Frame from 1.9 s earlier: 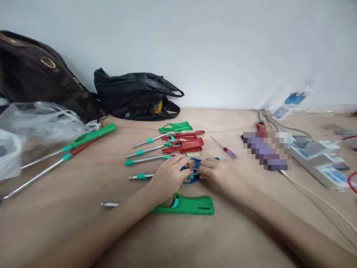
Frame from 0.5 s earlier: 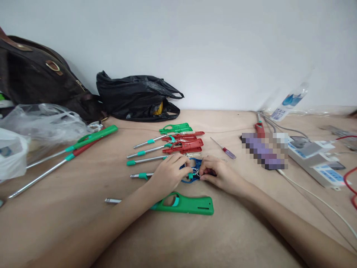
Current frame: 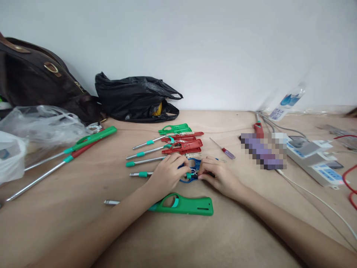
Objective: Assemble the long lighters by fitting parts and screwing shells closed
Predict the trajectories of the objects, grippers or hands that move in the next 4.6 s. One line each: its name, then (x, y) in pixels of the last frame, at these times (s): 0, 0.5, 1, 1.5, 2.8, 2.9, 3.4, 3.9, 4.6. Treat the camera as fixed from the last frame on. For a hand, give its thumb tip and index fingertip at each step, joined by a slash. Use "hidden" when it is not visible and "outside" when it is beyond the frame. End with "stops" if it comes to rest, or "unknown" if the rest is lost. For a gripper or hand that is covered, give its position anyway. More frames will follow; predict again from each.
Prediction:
left hand: (187, 171)/(189, 174) (185, 169)/(189, 174) (188, 171)/(187, 176) (189, 171)/(187, 176) (183, 169)/(189, 175) (183, 169)/(189, 175) (184, 169)/(189, 174) (185, 171)/(189, 175) (191, 179)/(194, 170)

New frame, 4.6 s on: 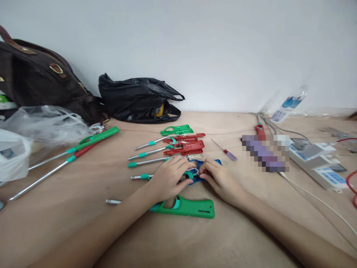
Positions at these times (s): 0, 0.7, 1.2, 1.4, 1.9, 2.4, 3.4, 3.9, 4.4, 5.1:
left hand: (194, 180)/(196, 171) (193, 179)/(195, 173) (192, 177)/(194, 173) (191, 177)/(195, 171) (192, 178)/(192, 177) (192, 179)/(192, 178) (192, 178)/(192, 177) (191, 177)/(190, 179) (190, 176)/(189, 175) (192, 177)/(189, 175)

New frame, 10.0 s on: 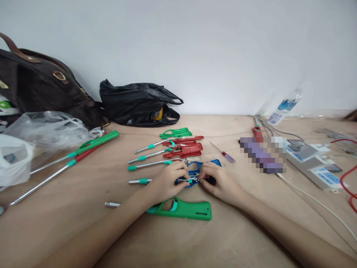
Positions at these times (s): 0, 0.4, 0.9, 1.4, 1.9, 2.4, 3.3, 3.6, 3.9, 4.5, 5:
left hand: (190, 183)/(189, 184) (190, 182)/(188, 184) (191, 177)/(188, 184) (189, 175)/(190, 180) (184, 170)/(188, 173) (169, 178)/(171, 179) (167, 176)/(166, 184) (166, 177)/(166, 185) (165, 179)/(168, 184) (166, 179)/(170, 182) (173, 176)/(171, 182)
right hand: (204, 180)/(203, 185) (202, 183)/(198, 185) (199, 179)/(201, 184) (200, 178)/(199, 182) (200, 178)/(198, 180) (200, 179)/(198, 180) (199, 179)/(198, 181) (198, 179)/(196, 180) (198, 178)/(196, 181) (195, 178)/(193, 178) (194, 174)/(194, 176)

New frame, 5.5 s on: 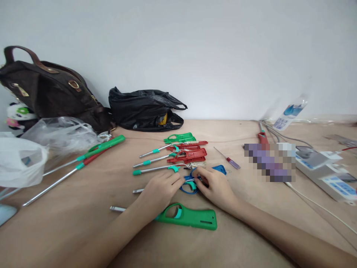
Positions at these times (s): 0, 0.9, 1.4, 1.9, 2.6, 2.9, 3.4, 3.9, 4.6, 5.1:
right hand: (198, 180)/(195, 180) (202, 181)/(196, 182) (200, 187)/(195, 185) (201, 186)/(195, 185) (202, 187)/(192, 184) (201, 188)/(191, 184) (201, 186)/(194, 185) (199, 188)/(196, 188) stops

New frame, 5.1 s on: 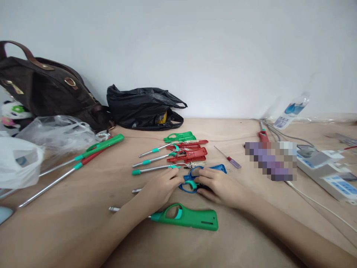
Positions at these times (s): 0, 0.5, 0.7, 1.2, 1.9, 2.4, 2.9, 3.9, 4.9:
blue lighter shell half: (208, 169) (208, 169) (208, 169) (208, 169) (203, 174) (201, 179) (202, 177) (198, 182) (198, 183)
left hand: (177, 182)/(183, 186) (178, 182)/(182, 187) (178, 182)/(181, 187) (177, 183)/(182, 188) (173, 182)/(174, 188) (175, 183)/(174, 187) (174, 185)/(174, 186) (172, 187)/(180, 184) (177, 185)/(180, 186)
right hand: (198, 190)/(194, 188) (198, 190)/(194, 187) (199, 190)/(195, 187) (203, 183)/(198, 181) (213, 171)/(210, 173) (207, 182)/(207, 180) (210, 180)/(210, 177) (207, 184)/(206, 183) (206, 185)/(206, 185)

